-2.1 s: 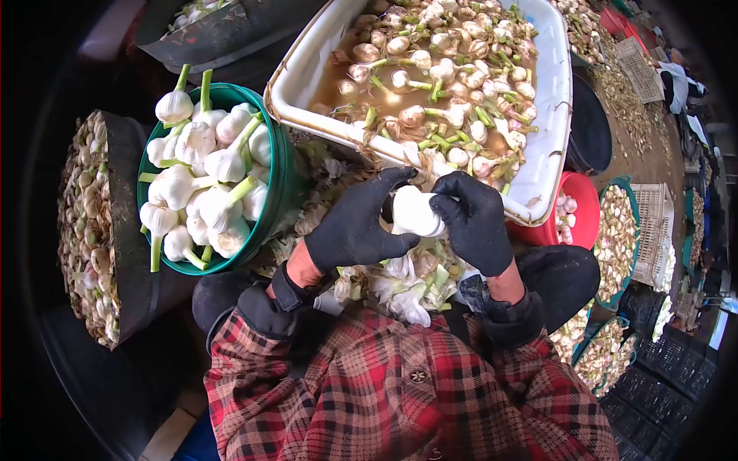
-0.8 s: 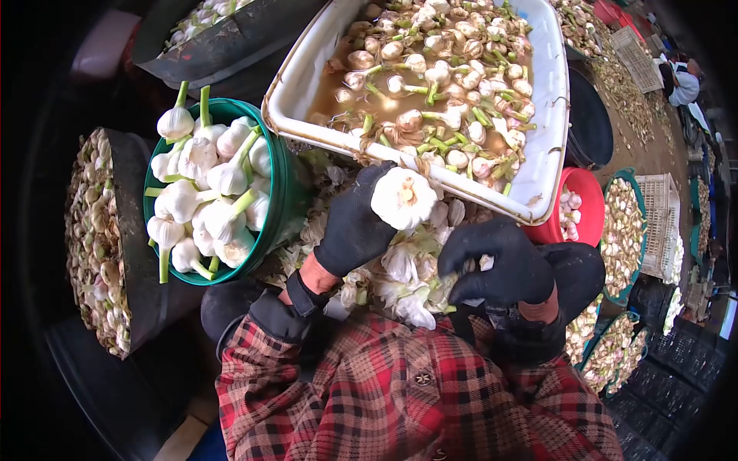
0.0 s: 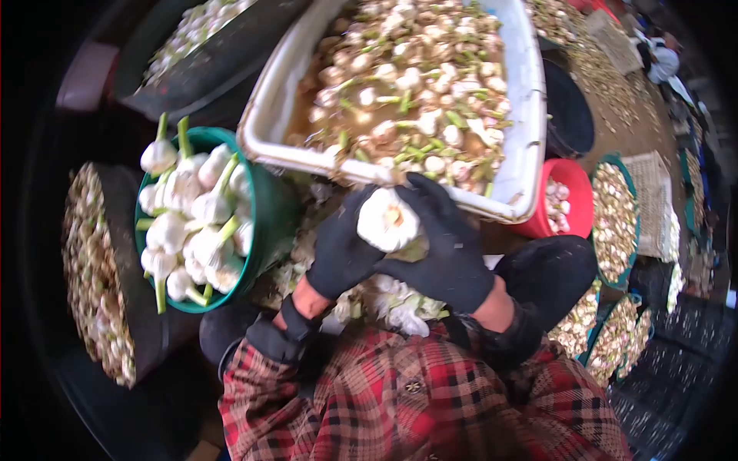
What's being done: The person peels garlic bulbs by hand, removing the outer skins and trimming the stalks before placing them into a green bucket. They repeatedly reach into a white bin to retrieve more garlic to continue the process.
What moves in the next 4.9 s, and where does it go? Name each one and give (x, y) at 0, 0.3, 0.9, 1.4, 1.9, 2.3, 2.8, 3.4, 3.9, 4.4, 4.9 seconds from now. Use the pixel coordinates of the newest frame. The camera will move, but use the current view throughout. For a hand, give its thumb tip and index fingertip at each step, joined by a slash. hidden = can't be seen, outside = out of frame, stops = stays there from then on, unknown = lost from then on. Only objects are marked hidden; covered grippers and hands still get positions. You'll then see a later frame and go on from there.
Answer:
white garlic bulb: (387, 220) (474, 177) hidden hidden hidden hidden hidden hidden hidden hidden hidden
garlic bulb with green stalk: hidden hidden hidden hidden hidden (346, 166) (341, 171) (349, 184) (362, 199) (361, 196) (382, 229)
left hand: (390, 236)/(379, 191) (393, 230)/(387, 200) (304, 165)/(326, 161) (369, 212)/(388, 202) (359, 206)/(372, 199) (340, 194)/(353, 171) (344, 198)/(310, 172) (352, 207)/(322, 180) (340, 208)/(346, 172) (359, 204)/(374, 193) (387, 248)/(383, 209)
right hand: (386, 259)/(405, 194) (460, 201)/(487, 143) (542, 157)/(550, 127) (423, 145)/(408, 117) (371, 136)/(360, 133) (386, 166)/(370, 151) (369, 184)/(371, 164) (379, 187)/(383, 183) (425, 178)/(427, 172) (388, 203)/(385, 190) (396, 201)/(400, 200)

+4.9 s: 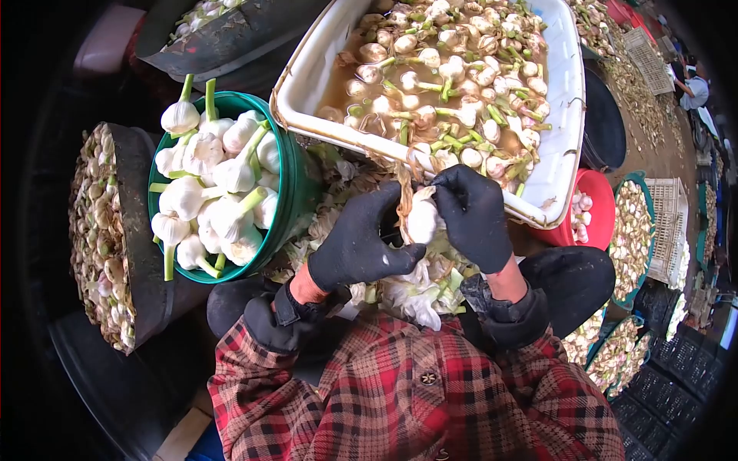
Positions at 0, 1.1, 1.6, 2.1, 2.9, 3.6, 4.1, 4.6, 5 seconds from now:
garlic bulb with green stalk: (421, 218) (412, 211) (405, 224) (346, 126) hidden hidden hidden hidden hidden
garlic bulb with green stalk: (368, 73) (368, 73) (368, 73) (368, 73) (367, 103) (366, 142) (374, 159) (378, 165) (387, 174)
left hand: (425, 240)/(425, 197) (420, 228)/(419, 194) (387, 232)/(419, 199) (325, 166)/(350, 94) (406, 199)/(417, 200) (364, 155)/(350, 129) (378, 178)/(355, 141) (384, 186)/(362, 150) (391, 196)/(378, 152)
right hand: (437, 191)/(441, 190) (434, 196)/(434, 195) (458, 196)/(457, 192) (458, 270)/(454, 260) (363, 95)/(344, 82) (382, 158)/(370, 111) (404, 160)/(409, 161) (410, 167)/(413, 164) (426, 169)/(433, 166)

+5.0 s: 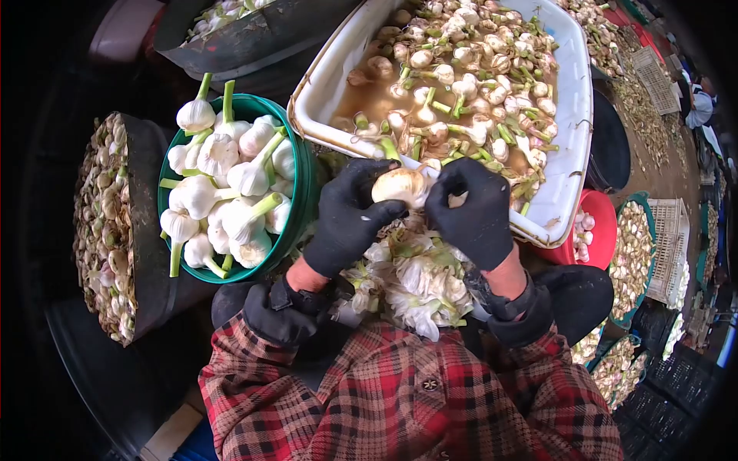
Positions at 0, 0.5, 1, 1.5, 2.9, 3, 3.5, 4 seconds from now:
garlic bulb with green stalk: (399, 188) (404, 188) (404, 199) (417, 211) (409, 329) (383, 295) hidden hidden
left hand: (404, 210)/(394, 167) (402, 203)/(404, 159) (408, 208)/(419, 189) (417, 244)/(422, 189) (396, 322)/(432, 294) (353, 287)/(395, 245) (403, 195)/(420, 172) (403, 206)/(417, 199)
right hand: (439, 186)/(446, 184) (450, 189)/(444, 171) (437, 202)/(434, 191) (434, 202)/(441, 197) (458, 270)/(456, 259) (459, 279)/(459, 268) (421, 166)/(429, 152) (375, 103)/(378, 103)

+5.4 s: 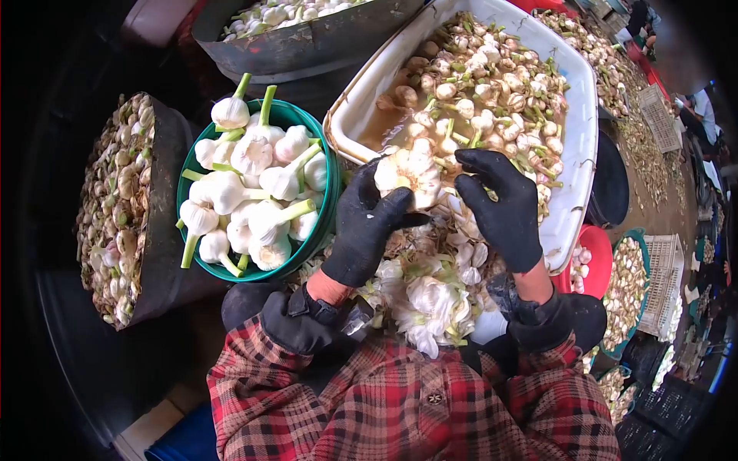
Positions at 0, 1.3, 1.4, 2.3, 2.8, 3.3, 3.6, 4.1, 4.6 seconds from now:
large garlic bulb with green stalk: (408, 176) (419, 205) (423, 207) (425, 222) (426, 232) (427, 233) (428, 241) stops
left hand: (406, 192)/(399, 160) (415, 222)/(408, 187) (423, 227)/(414, 190) (426, 226)/(437, 187) (433, 236)/(439, 200) (432, 235)/(437, 203) (433, 249)/(433, 212) (436, 254)/(436, 206) (435, 259)/(430, 224)
right hand: (457, 183)/(461, 160) (448, 208)/(455, 207) (454, 209)/(462, 209) (452, 229)/(452, 213) (454, 228)/(454, 223) (451, 233)/(454, 223) (454, 236)/(457, 231) (447, 237)/(450, 228) (449, 230)/(456, 228)

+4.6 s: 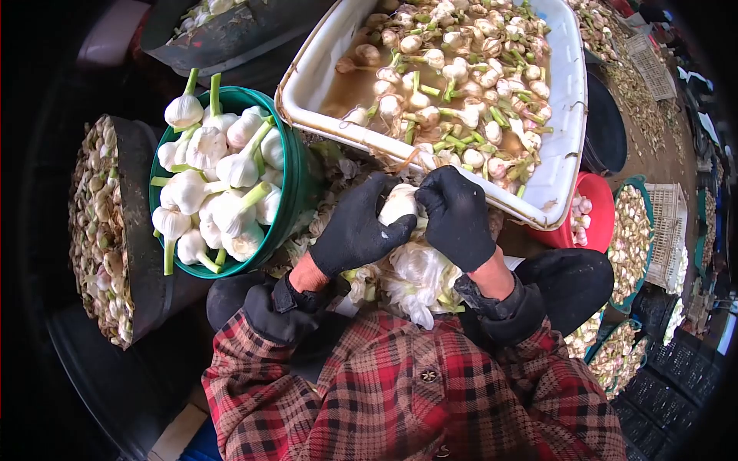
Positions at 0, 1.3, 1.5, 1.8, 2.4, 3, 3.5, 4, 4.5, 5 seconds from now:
large garlic bulb with green stalk: (400, 207) (400, 200) (400, 200) (398, 198) (362, 185) (428, 222) (616, 122) hidden hidden hidden
garlic bulb with green stalk: hidden hidden hidden hidden hidden hidden hidden hidden (388, 160) (369, 161)
left hand: (409, 226)/(401, 186) (410, 212)/(402, 165) (401, 207)/(396, 163) (396, 208)/(397, 165) (346, 159)/(382, 167) (412, 228)/(425, 198) (428, 227)/(438, 222) (426, 234)/(434, 224) (404, 194)/(401, 143) (378, 175)/(355, 148)
right hand: (423, 191)/(430, 188) (419, 206)/(422, 205) (423, 205)/(425, 205) (436, 207)/(432, 202) (398, 325)/(396, 303) (436, 237)/(443, 195) (622, 115)/(635, 103) (413, 118)/(418, 114) (438, 160)/(429, 144) (401, 166)/(404, 157)

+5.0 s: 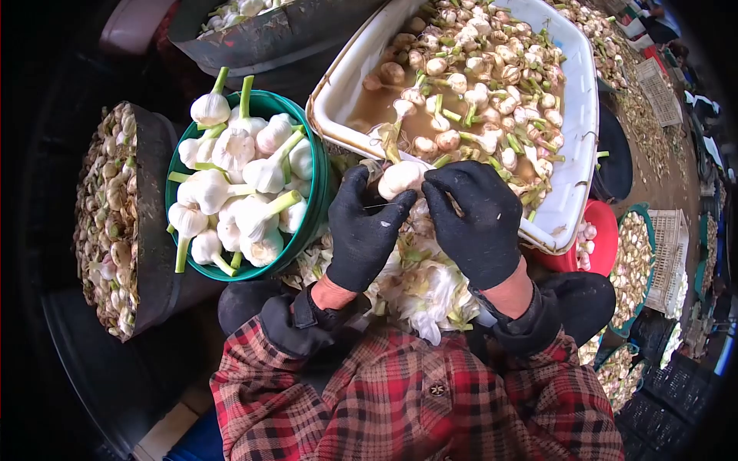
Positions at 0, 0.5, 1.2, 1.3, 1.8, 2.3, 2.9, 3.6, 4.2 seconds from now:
garlic bulb with green stalk: (402, 181) (414, 193) (420, 196) (421, 199) (423, 203) (428, 215) (425, 226) (424, 228) (400, 211)
left hand: (409, 195)/(388, 166) (418, 211)/(400, 182) (417, 210)/(407, 172) (416, 211)/(407, 174) (411, 196)/(421, 177) (439, 229)/(437, 203) (440, 244)/(430, 204) (428, 238)/(422, 171) (400, 200)/(403, 173)
right hand: (434, 188)/(438, 180) (442, 201)/(452, 199) (451, 204)/(454, 194) (453, 205)/(456, 201) (488, 209)/(492, 184) (458, 220)/(457, 212) (450, 226)/(452, 219) (466, 205)/(460, 206) (426, 299)/(427, 270)

